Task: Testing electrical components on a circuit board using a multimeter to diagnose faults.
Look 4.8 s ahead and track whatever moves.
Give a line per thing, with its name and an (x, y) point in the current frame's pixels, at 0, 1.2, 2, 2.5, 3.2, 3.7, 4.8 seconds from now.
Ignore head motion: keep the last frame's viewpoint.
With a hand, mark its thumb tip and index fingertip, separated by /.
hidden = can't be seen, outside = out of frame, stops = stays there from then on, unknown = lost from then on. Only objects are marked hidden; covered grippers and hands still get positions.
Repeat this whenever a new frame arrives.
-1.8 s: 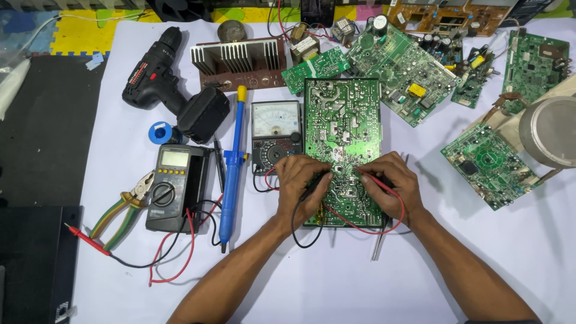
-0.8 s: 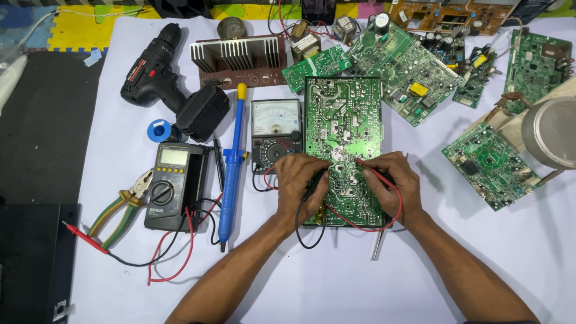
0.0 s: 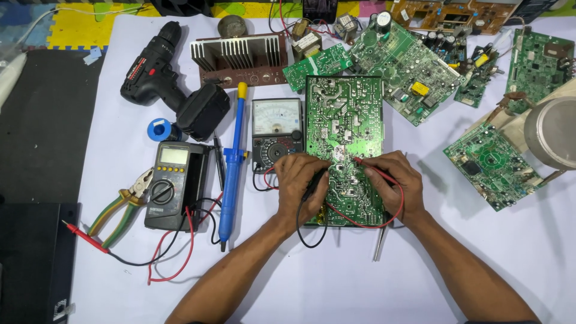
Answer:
red multimeter probe: (374, 169) (374, 170) (370, 171) (372, 169) (367, 169) (362, 170) (372, 184)
right hand: (366, 169)/(366, 161) (364, 171)/(362, 161) (362, 173)/(358, 161) (369, 171)/(363, 160) (362, 173)/(356, 159) (360, 174)/(351, 160) (362, 182)/(357, 176)

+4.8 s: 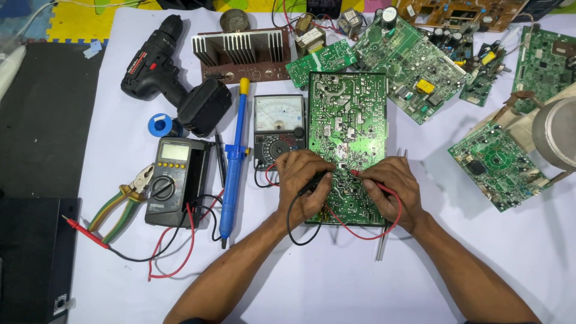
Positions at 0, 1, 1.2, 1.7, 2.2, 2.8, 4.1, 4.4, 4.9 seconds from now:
red multimeter probe: (374, 183) (377, 174) (374, 170) (369, 170) (352, 154) stops
left hand: (332, 172)/(335, 169) (326, 165)/(328, 159) (323, 163)/(325, 155) (325, 163)/(327, 160) (321, 162)/(320, 154) (320, 161)/(319, 153) (321, 163)/(322, 154) stops
right hand: (365, 180)/(359, 174) (365, 171)/(363, 165) (363, 170)/(361, 161) (360, 169)/(357, 160) (338, 151)/(335, 146) stops

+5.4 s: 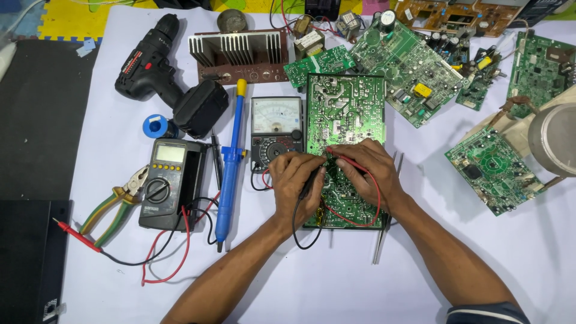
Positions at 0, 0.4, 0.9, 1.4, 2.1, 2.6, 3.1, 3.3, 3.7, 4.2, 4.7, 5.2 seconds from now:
red multimeter probe: (347, 159) (348, 158) (349, 160) (355, 162) (356, 163) (357, 163) (357, 162) (357, 163) (356, 160) (358, 170) stops
left hand: (324, 167)/(326, 160) (321, 166)/(325, 160) (321, 168)/(324, 165) (320, 167)/(323, 163) (321, 169)/(325, 165) (320, 168)/(324, 166) (318, 165)/(321, 161) (319, 167)/(321, 162) (319, 167)/(321, 163) (319, 170)/(322, 168) (319, 168)/(322, 166) (321, 172)/(324, 173)
right hand: (338, 159)/(332, 150) (338, 158)/(332, 148) (339, 158)/(333, 149) (343, 159)/(338, 154) (346, 159)/(340, 156) (346, 158)/(341, 155) (346, 157)/(341, 154) (346, 157)/(341, 153) (347, 156)/(342, 153) (345, 166)/(340, 165) stops

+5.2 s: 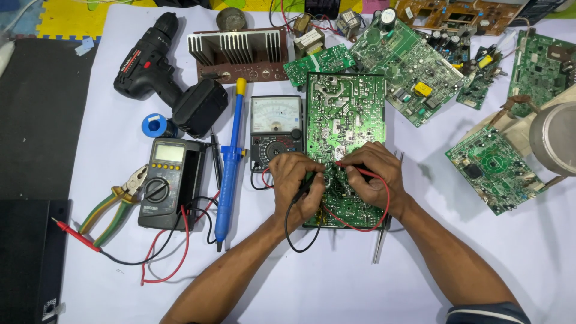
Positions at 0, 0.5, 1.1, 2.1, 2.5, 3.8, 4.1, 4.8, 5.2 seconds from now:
red multimeter probe: (360, 170) (362, 183) (359, 180) (371, 167) (369, 182) (384, 197) (379, 192) (392, 198) (392, 196)
black multimeter probe: (306, 184) (302, 189) (301, 189) (308, 179) (324, 200) (328, 208) stops
left hand: (321, 171)/(324, 172) (320, 178)/(320, 185) (318, 179)/(318, 186) (331, 171)/(325, 168) (345, 191)/(346, 179) (346, 200)/(347, 192) (347, 199)/(348, 191) (349, 204)/(349, 199) (345, 201)/(347, 195)
right hand: (346, 166)/(342, 166) (344, 183)/(342, 187) (343, 179)/(339, 182) (361, 163)/(357, 159) (358, 182)/(354, 169) (366, 190)/(365, 189) (364, 186)/(362, 181) (370, 194)/(369, 195) (371, 193)/(370, 192)

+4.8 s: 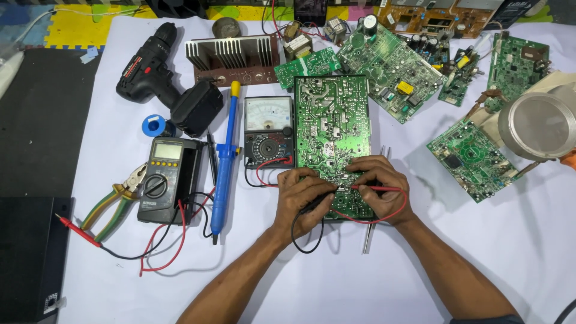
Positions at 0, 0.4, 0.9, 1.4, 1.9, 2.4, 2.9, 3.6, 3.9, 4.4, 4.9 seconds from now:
red multimeter probe: (377, 188) (377, 186) (381, 181) (383, 176) (383, 180) (382, 173) (380, 171) (379, 172) (380, 172) (380, 171) (382, 163)
black multimeter probe: (317, 200) (314, 199) (320, 202) (334, 201) (325, 207) stops
left hand: (336, 194)/(336, 189) (332, 191)/(334, 185) (338, 194)/(340, 188) (343, 190)/(351, 183) (342, 197)/(347, 195) (340, 197)/(344, 195) (339, 197)/(343, 193) (342, 199)/(346, 195) (341, 196)/(345, 191) (341, 196)/(345, 191) (339, 191)/(343, 186)
right hand: (356, 185)/(355, 187) (357, 184)/(356, 184) (364, 178)/(362, 181) (364, 171)/(364, 175) (363, 179)/(365, 185) (363, 177)/(364, 181) (365, 175)/(364, 180) (363, 174)/(363, 180) (364, 174)/(368, 185) (364, 173)/(363, 179) (366, 159)/(367, 152)

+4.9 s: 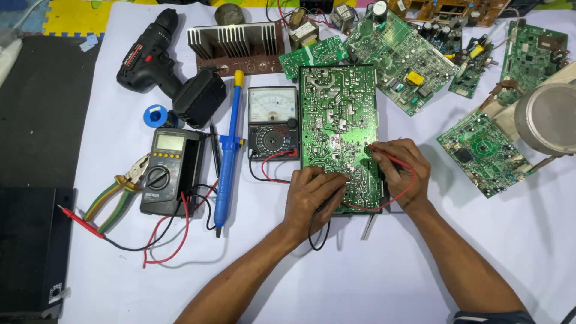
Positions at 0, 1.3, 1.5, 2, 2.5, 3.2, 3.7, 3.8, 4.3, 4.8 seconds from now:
red multimeter probe: (390, 157) (375, 164) (372, 163) (369, 163) (369, 160) (367, 164) (371, 162) (367, 163) (371, 174) (375, 176)
right hand: (373, 152)/(374, 145) (363, 160)/(364, 150) (361, 161)/(358, 152) (359, 161)/(355, 151) (360, 161)/(356, 149) (358, 163)/(352, 150) (362, 162)/(358, 150) (359, 161)/(354, 149) (358, 171)/(354, 163) (362, 171)/(358, 166)

